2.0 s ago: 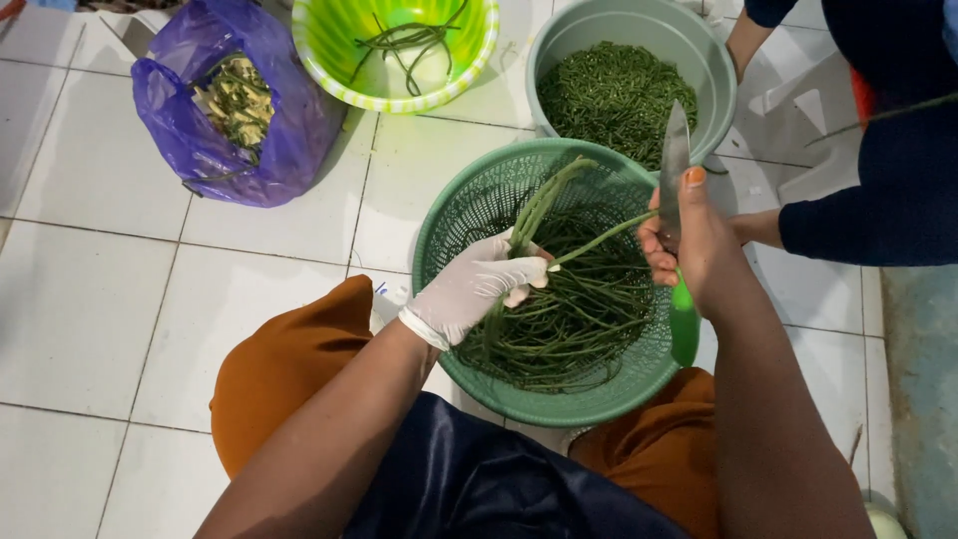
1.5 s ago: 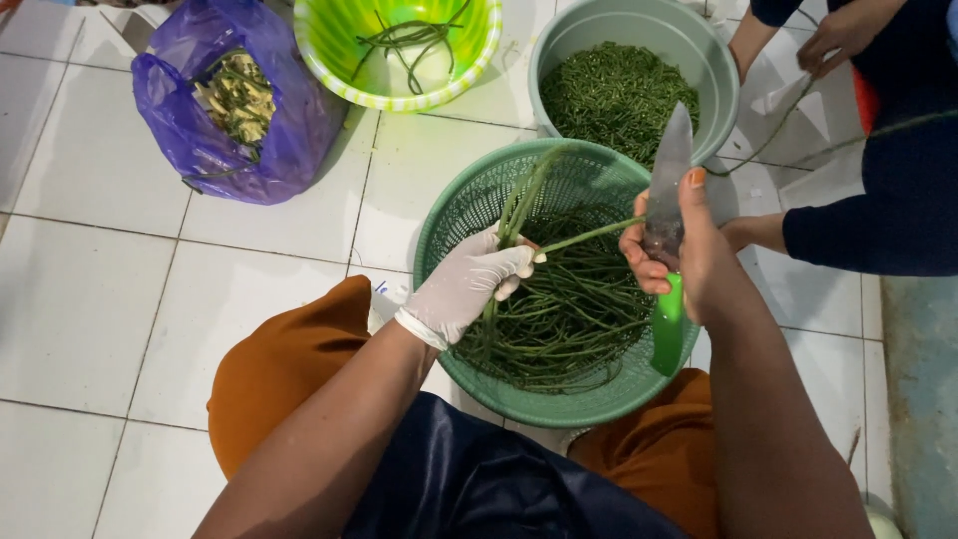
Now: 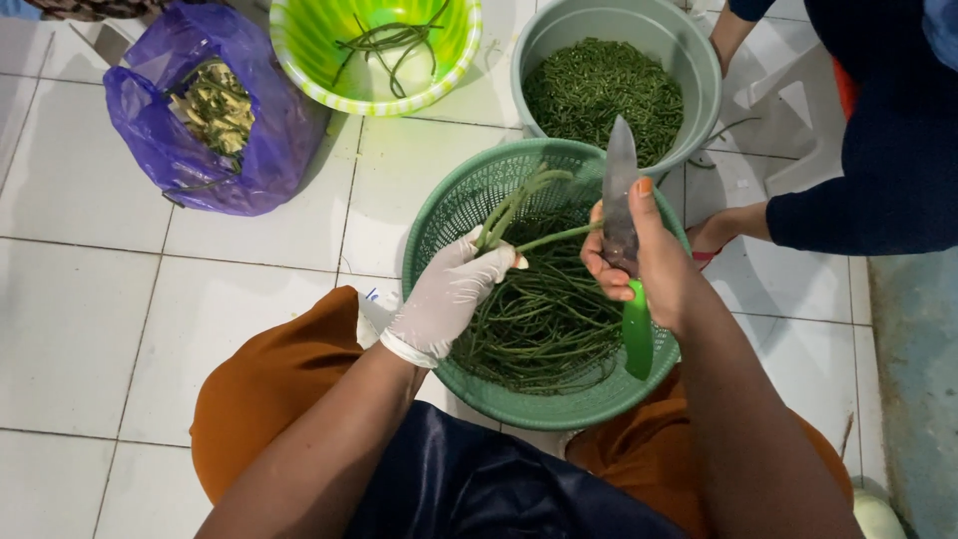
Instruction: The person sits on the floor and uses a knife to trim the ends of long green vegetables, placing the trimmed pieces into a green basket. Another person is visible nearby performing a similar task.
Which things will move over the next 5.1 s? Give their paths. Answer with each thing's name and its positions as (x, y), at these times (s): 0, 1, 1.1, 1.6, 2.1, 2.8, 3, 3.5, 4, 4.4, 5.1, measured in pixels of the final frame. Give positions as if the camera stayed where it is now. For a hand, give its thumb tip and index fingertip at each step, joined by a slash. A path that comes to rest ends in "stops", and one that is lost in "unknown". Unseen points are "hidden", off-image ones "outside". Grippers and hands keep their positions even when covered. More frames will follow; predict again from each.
green-handled knife: (626, 247) (635, 252) (636, 252) (825, 301) outside (798, 338) (683, 294) (645, 246) (619, 243) (627, 244) (600, 219)
bunch of long beans: (486, 247) (489, 249) (488, 249) (435, 219) (479, 234) (540, 266) (560, 272) (573, 268) (561, 248) (562, 256) (567, 263)
single long bean: (554, 238) (561, 244) (561, 243) (689, 311) (901, 360) hidden hidden hidden hidden hidden hidden
left hand: (518, 252)/(517, 253) (516, 248)/(517, 255) (514, 248)/(514, 256) (450, 206)/(472, 220) (487, 230)/(491, 272) (549, 264)/(552, 274) (572, 271)/(576, 272) (577, 282)/(585, 289) (576, 266)/(590, 250) (567, 267)/(578, 282) (566, 274)/(569, 299)
right hand: (648, 176)/(592, 228) (657, 181)/(598, 233) (658, 180)/(598, 237) (883, 253)/(782, 285) outside/(938, 437) (773, 296)/(728, 292) (638, 289)/(629, 258) (598, 227)/(598, 223) (566, 232)/(571, 235) (580, 229)/(576, 231) (626, 218)/(597, 198)

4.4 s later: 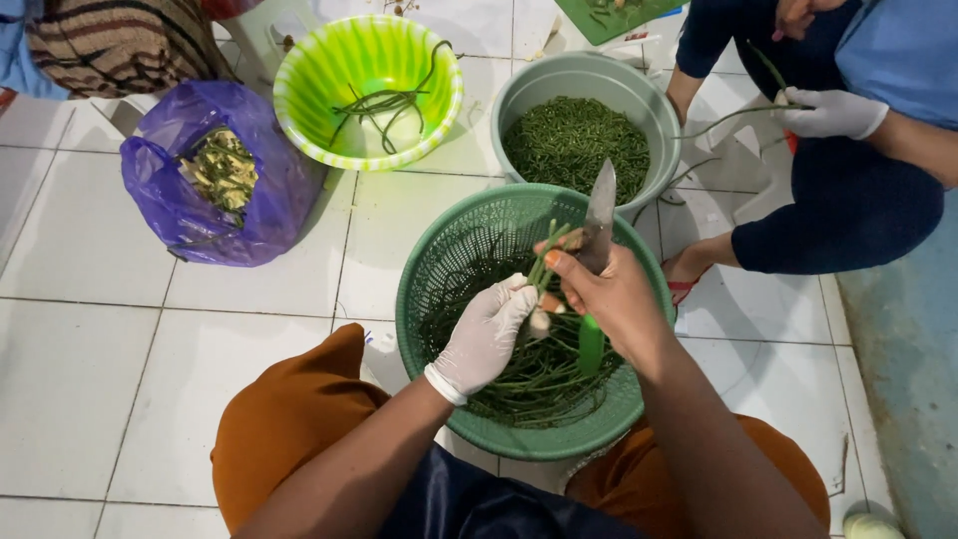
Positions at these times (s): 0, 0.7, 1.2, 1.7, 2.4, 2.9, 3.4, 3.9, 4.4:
green-handled knife: (594, 264) (569, 244) (604, 278) (642, 234) (475, 460) (471, 454) (620, 285) (613, 294) (594, 292)
bunch of long beans: (539, 279) (545, 285) (538, 278) (565, 264) (482, 310) (473, 270) (533, 282) (542, 290) (542, 296)
left hand: (544, 288)/(555, 302) (544, 295)/(549, 319) (527, 291)/(535, 299) (504, 273)/(533, 301) (485, 267)/(508, 254) (472, 253)/(504, 253) (526, 296)/(535, 282) (528, 302)/(541, 289) (520, 297)/(530, 290)
right hand: (551, 253)/(550, 256) (589, 239)/(567, 227) (588, 230)/(552, 244) (591, 228)/(604, 234) (467, 465)/(476, 462) (477, 496)/(455, 472) (636, 240)/(563, 245) (608, 248)/(568, 265) (589, 255)/(566, 290)

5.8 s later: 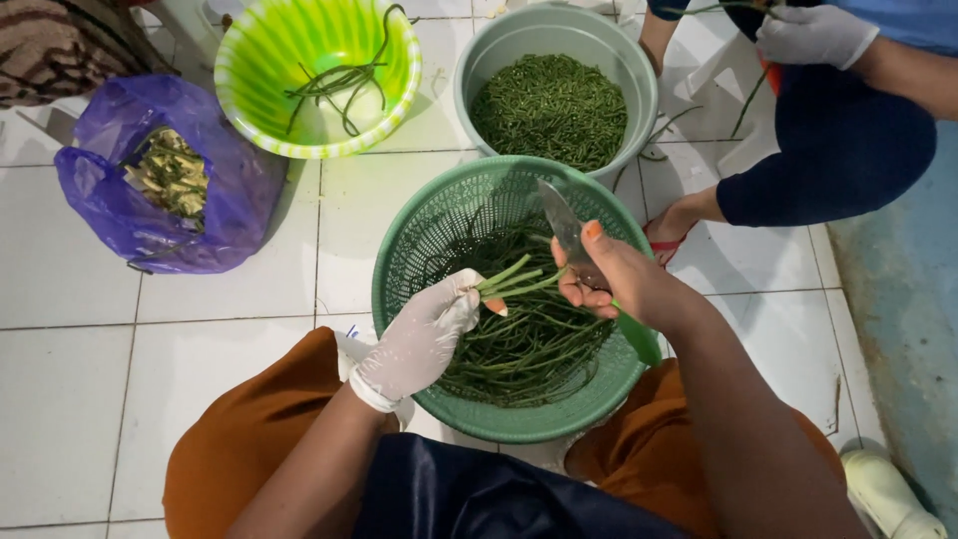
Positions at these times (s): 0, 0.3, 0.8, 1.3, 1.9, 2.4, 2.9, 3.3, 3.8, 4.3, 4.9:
green-handled knife: (591, 274) (601, 274) (642, 260) (636, 258) (647, 290) (678, 295) (663, 309) (664, 301) (640, 278) (607, 226) (567, 244)
bunch of long beans: (494, 284) (493, 294) (340, 105) (350, 85) hidden hidden hidden hidden hidden hidden hidden
bunch of long beans: hidden hidden hidden hidden hidden hidden (520, 299) (527, 284) (539, 273) (511, 233) (524, 223)
left hand: (475, 292)/(494, 293) (485, 317)/(485, 300) (336, 45)/(372, 83) (326, 146)/(323, 146) (495, 348)/(479, 323) (480, 314)/(480, 292) (494, 302)/(511, 285) (510, 295)/(507, 278) (516, 285)/(508, 267) (505, 261)/(526, 262) (538, 280)/(518, 226)
right hand: (586, 207)/(560, 303) (585, 214)/(587, 306) (624, 226)/(596, 260) (626, 249)/(614, 278) (641, 299)/(642, 289) (676, 303)/(668, 297) (663, 316)/(667, 331) (660, 308)/(673, 321) (639, 290)/(634, 290) (584, 216)/(569, 218) (530, 249)/(530, 257)

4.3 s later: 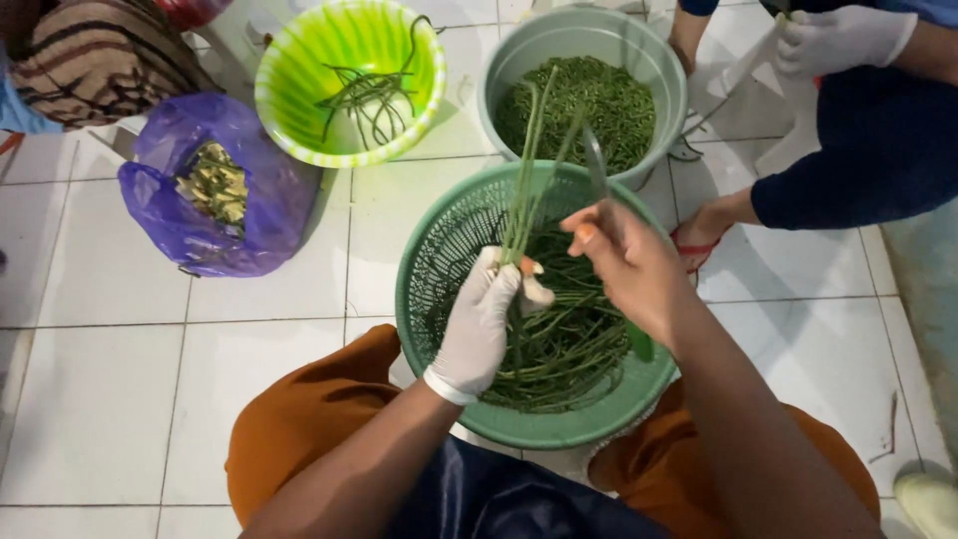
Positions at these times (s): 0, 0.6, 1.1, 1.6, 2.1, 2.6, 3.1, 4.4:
green-handled knife: (611, 232) (573, 251) (522, 283) (616, 237) (578, 240) (573, 236) (581, 267) (472, 434)
bunch of long beans: (516, 240) (528, 230) (474, 253) (495, 252) (543, 281) (548, 294) (521, 274) (457, 304)
left hand: (510, 267)/(532, 268) (537, 286)/(522, 233) (483, 238)/(506, 227) (499, 259)/(527, 274) (533, 311)/(537, 326) (536, 312)/(550, 306) (525, 290)/(544, 301) (458, 252)/(483, 244)
right hand: (587, 222)/(574, 225) (536, 255)/(537, 263) (498, 302)/(501, 282) (571, 238)/(563, 190) (604, 240)/(555, 224) (585, 223)/(572, 296) (572, 215)/(552, 243) (448, 441)/(463, 441)

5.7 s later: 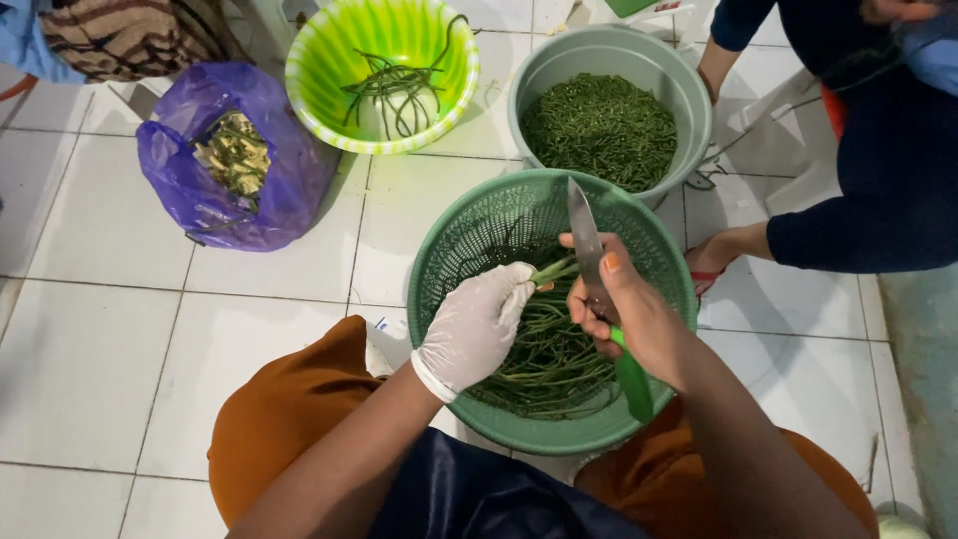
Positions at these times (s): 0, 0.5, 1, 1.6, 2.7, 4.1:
green-handled knife: (600, 296) (593, 304) (623, 294) (660, 282) (578, 328) (653, 280)
bunch of long beans: (545, 275) (551, 292) (538, 286) (524, 263) (496, 274) (490, 237)
left hand: (530, 288)/(534, 277) (533, 301)/(541, 304) (528, 299)/(534, 292) (514, 267)/(524, 282) (474, 224)/(485, 223) (439, 218)/(441, 200)
right hand: (614, 252)/(563, 246) (595, 251)/(558, 307) (634, 226)/(592, 282) (683, 234)/(614, 227) (535, 300)/(510, 321) (612, 276)/(596, 258)

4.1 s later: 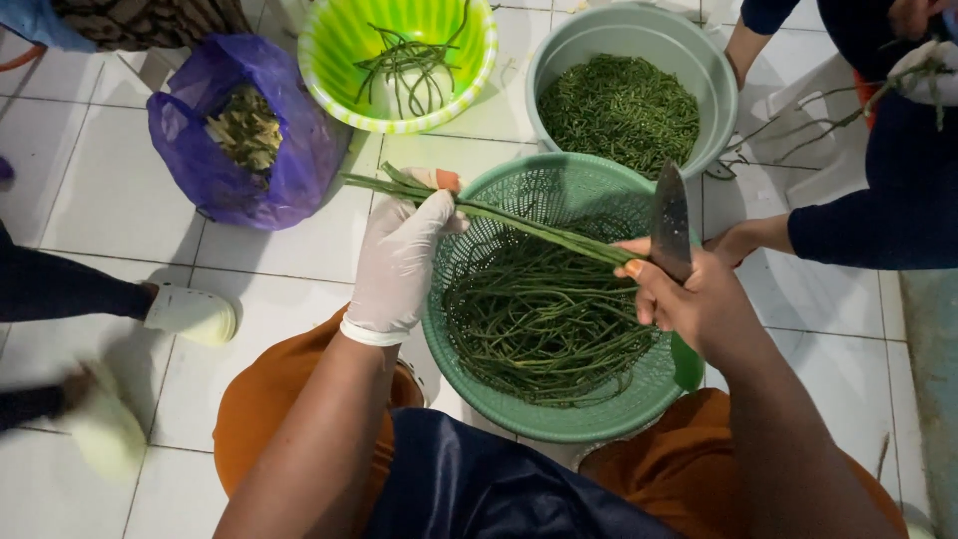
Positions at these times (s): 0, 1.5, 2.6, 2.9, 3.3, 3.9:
green-handled knife: (677, 269) (707, 247) (719, 279) (716, 280) (716, 281) (729, 270)
bunch of long beans: (509, 220) (411, 52) hidden hidden hidden hidden
bunch of long beans: hidden hidden hidden hidden (552, 287) (576, 255)
left hand: (458, 198)/(460, 180) (394, 44)/(375, 29) (520, 306)/(534, 294) (519, 309)/(532, 293) (531, 304)/(544, 288) (563, 272)/(564, 267)
right hand: (633, 264)/(617, 245) (690, 249)/(670, 251) (707, 284)/(711, 291) (707, 284)/(706, 292) (705, 286)/(713, 299) (724, 278)/(727, 279)

